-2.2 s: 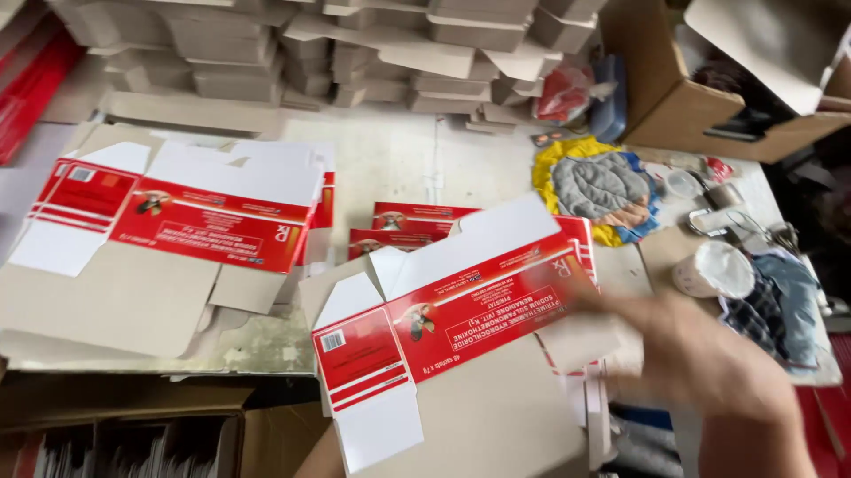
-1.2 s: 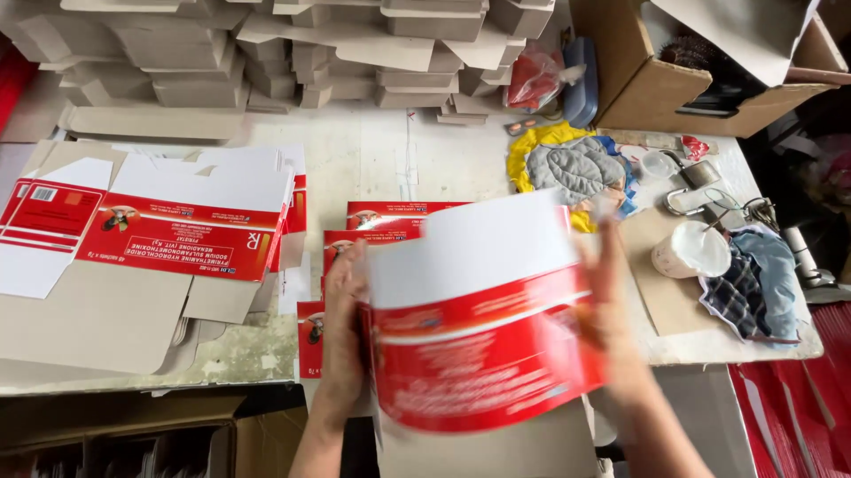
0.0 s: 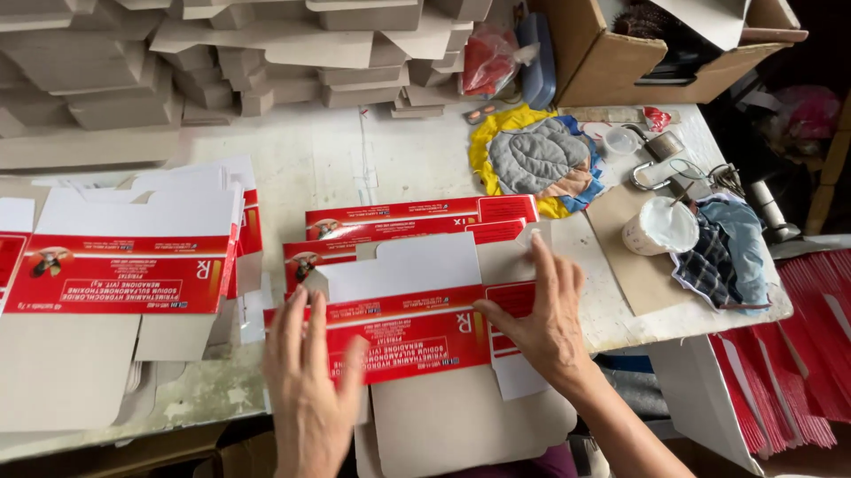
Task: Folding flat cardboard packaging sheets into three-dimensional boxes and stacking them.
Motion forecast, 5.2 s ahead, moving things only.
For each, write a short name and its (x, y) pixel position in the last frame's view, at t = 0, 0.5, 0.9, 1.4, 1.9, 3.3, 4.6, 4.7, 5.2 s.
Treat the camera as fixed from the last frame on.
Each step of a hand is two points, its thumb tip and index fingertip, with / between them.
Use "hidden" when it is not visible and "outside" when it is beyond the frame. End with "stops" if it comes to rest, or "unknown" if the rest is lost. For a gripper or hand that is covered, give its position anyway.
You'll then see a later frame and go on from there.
red and white carton sheet: (432, 339) (434, 345) (438, 338) (434, 342) (431, 347) (453, 391) (449, 396) (439, 393) (411, 355)
left hand: (351, 339)/(311, 297) (413, 368)/(324, 311) (412, 367)/(325, 310) (410, 359)/(335, 330) (413, 355)/(337, 337) (458, 388)/(435, 387) (429, 351)/(417, 354) (400, 346)/(391, 354) (344, 324)/(368, 253)
right hand: (481, 308)/(535, 238) (591, 253)/(579, 225) (582, 257)/(550, 247) (685, 239)/(660, 216) (387, 320)/(331, 304) (497, 379)/(462, 272) (540, 276)/(511, 209) (524, 285)/(520, 219) (473, 270)/(457, 224)

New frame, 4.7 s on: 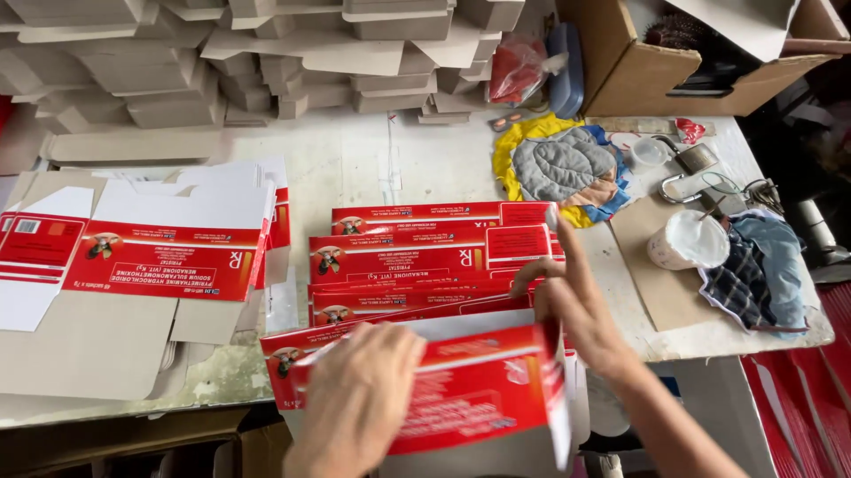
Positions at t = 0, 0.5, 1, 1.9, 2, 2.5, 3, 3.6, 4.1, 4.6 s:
red and white carton sheet: (452, 392) (427, 353) (433, 374) hidden hidden hidden hidden hidden hidden hidden
red and white carton sheet: (130, 271) (130, 271) (130, 271) (417, 352) (445, 343) (519, 367) (448, 363) (411, 359) (417, 336) (434, 346)
left hand: (417, 342)/(408, 350) (365, 318)/(391, 250) (418, 315)/(393, 267) (371, 308)/(360, 271) (343, 309)/(334, 269) (361, 320)/(357, 275) (295, 321)/(319, 298) (229, 324)/(285, 303) (315, 322)/(268, 278) (364, 342)/(322, 291)
right hand: (544, 290)/(543, 223) (494, 273)/(480, 226) (237, 359)/(159, 304) (539, 273)/(585, 193) (587, 261)/(653, 184) (639, 281)/(684, 193) (544, 278)/(578, 199) (496, 298)/(531, 236) (470, 314)/(513, 245) (483, 320)/(535, 244)

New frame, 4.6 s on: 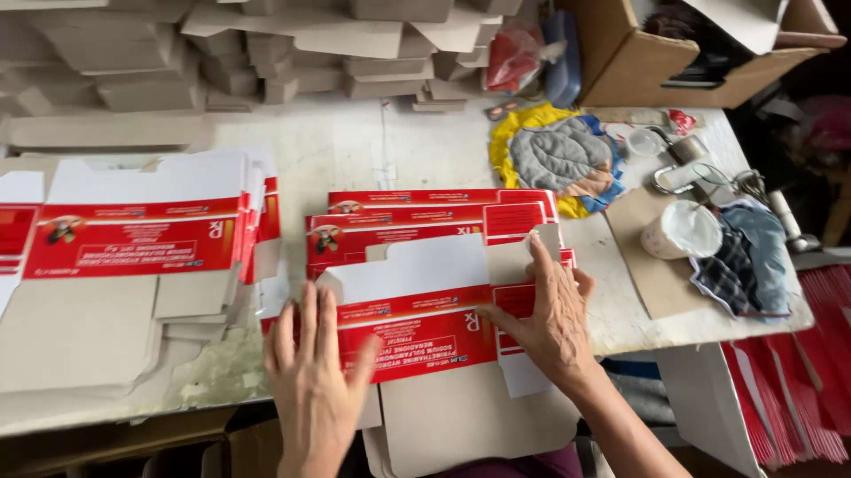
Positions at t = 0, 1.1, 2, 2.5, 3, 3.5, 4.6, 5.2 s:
red and white carton sheet: (432, 339) (455, 344) (445, 338) (433, 366) (451, 392) (489, 387) (451, 346) hidden
stack of folded red cartons: (432, 223) (432, 223) (432, 223) (432, 223) (432, 223) (432, 223) (447, 289) (459, 371)
left hand: (362, 336)/(321, 284) (421, 362)/(350, 292) (423, 346)/(355, 322) (431, 352)/(416, 300) (428, 312)/(434, 312) (497, 384)/(473, 384) (435, 345)/(398, 227) (416, 403)/(392, 322)
right hand: (483, 312)/(537, 237) (610, 283)/(582, 260) (404, 320)/(349, 276) (527, 316)/(587, 253) (514, 377)/(522, 276) (463, 301)/(411, 230) (429, 261)/(441, 168) (515, 394)/(439, 261)

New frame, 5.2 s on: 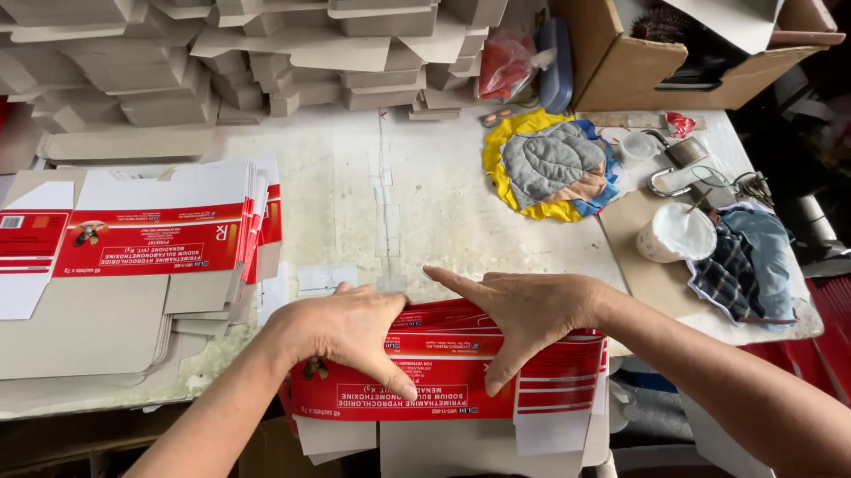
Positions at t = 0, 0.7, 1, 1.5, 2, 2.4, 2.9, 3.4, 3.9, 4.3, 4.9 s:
stack of folded red cartons: (445, 372) (441, 228) (455, 265) (401, 252) (421, 249) (402, 277) (412, 264) (306, 282) (284, 272) (290, 276) (332, 343)
round yellow, grey and blue cloth: (551, 163) (551, 163) (551, 163) (551, 163) (551, 163) (551, 163) (551, 163) (558, 166) (483, 210) (449, 195) (555, 150)
left hand: (408, 404)/(392, 326) (410, 273)/(376, 172) (451, 305)/(425, 281) (391, 324)/(348, 159) (382, 304)/(358, 196) (374, 329)/(353, 213) (377, 317)/(338, 224) (284, 344)/(228, 242) (283, 332)/(257, 243) (282, 323)/(253, 244) (288, 394)/(288, 296)
right hand: (505, 398)/(437, 266) (452, 299)/(429, 131) (426, 244)/(410, 175) (492, 270)/(482, 86) (531, 325)/(482, 137) (533, 315)/(516, 126) (704, 208)/(635, 95) (539, 207)/(544, 149) (481, 274)/(445, 220) (497, 271)/(482, 200) (569, 232)/(589, 169)

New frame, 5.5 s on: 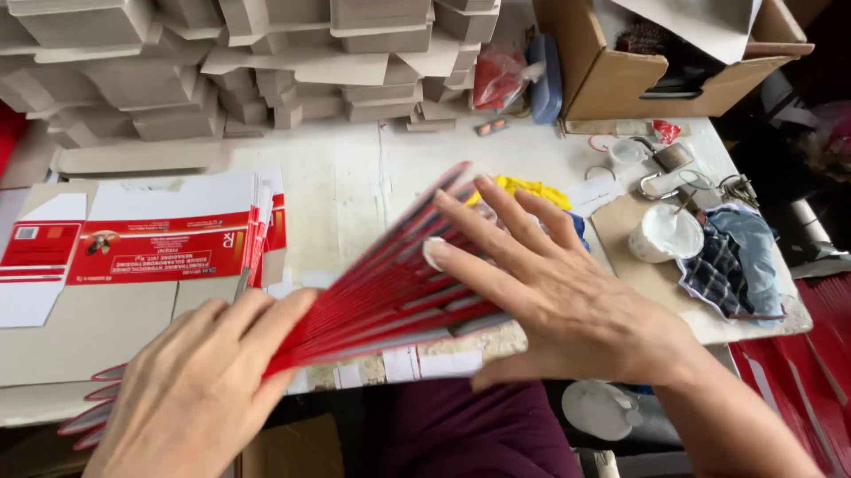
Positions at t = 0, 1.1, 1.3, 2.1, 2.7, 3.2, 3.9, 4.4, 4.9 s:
stack of folded red cartons: (332, 325) (388, 292) (356, 295) (353, 303) (352, 310) (354, 295) (340, 201) (377, 204) (420, 266)
round yellow, grey and blue cloth: (532, 206) (532, 206) (532, 206) (532, 206) (532, 206) (532, 206) (532, 206) (466, 294) outside
left hand: (284, 376)/(296, 297) (253, 465)/(8, 421) (249, 451)/outside (235, 465)/(89, 406) (219, 456)/(137, 386) (225, 397)/(140, 334) (479, 419)/(480, 402) (473, 326)/(482, 310) outside
right hand: (482, 324)/(467, 186) (504, 302)/(479, 166) (500, 298)/(476, 166) (503, 298)/(486, 161) (498, 300)/(486, 165) (492, 295)/(478, 170) (474, 222)/(485, 84) (507, 233)/(541, 77) (534, 288)/(554, 155)

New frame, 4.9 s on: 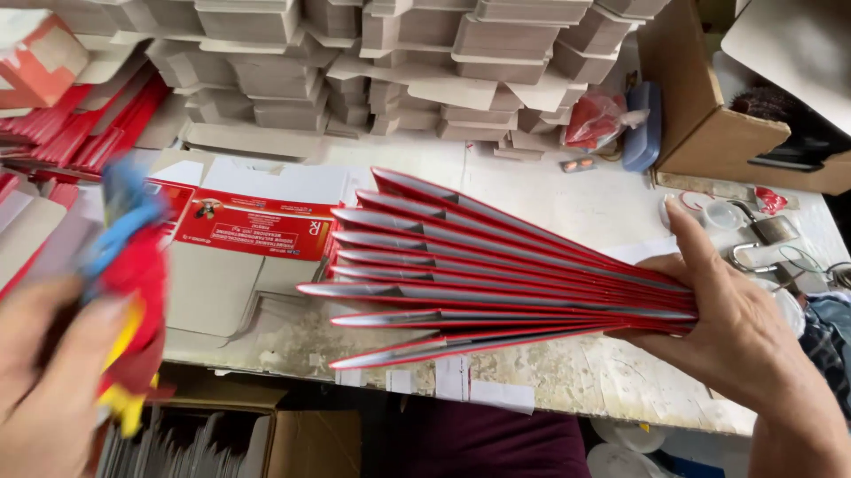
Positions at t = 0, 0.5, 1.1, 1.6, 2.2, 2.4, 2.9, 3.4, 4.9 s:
stack of folded red cartons: (505, 285) (511, 292) (507, 294) (506, 286) (502, 295) (502, 298) (501, 310) (494, 296) (509, 277)
round yellow, grey and blue cloth: (126, 292) (422, 196) (404, 214) (311, 212) (379, 232) (389, 229) (379, 235) (289, 189) (228, 334)
left hand: (130, 313)/(123, 287) (429, 215)/(444, 173) (450, 217)/(459, 192) (320, 193)/(335, 174) (422, 232)/(443, 202) (432, 222)/(450, 203) (426, 226)/(433, 208) (359, 179)/(377, 169) (301, 280)/(285, 261)
right hand: (620, 333)/(676, 203) (631, 337)/(666, 214) (627, 337)/(671, 213) (635, 329)/(665, 209) (628, 330)/(666, 204) (625, 336)/(657, 207) (628, 342)/(652, 215) (621, 336)/(650, 205) (629, 329)/(669, 194)

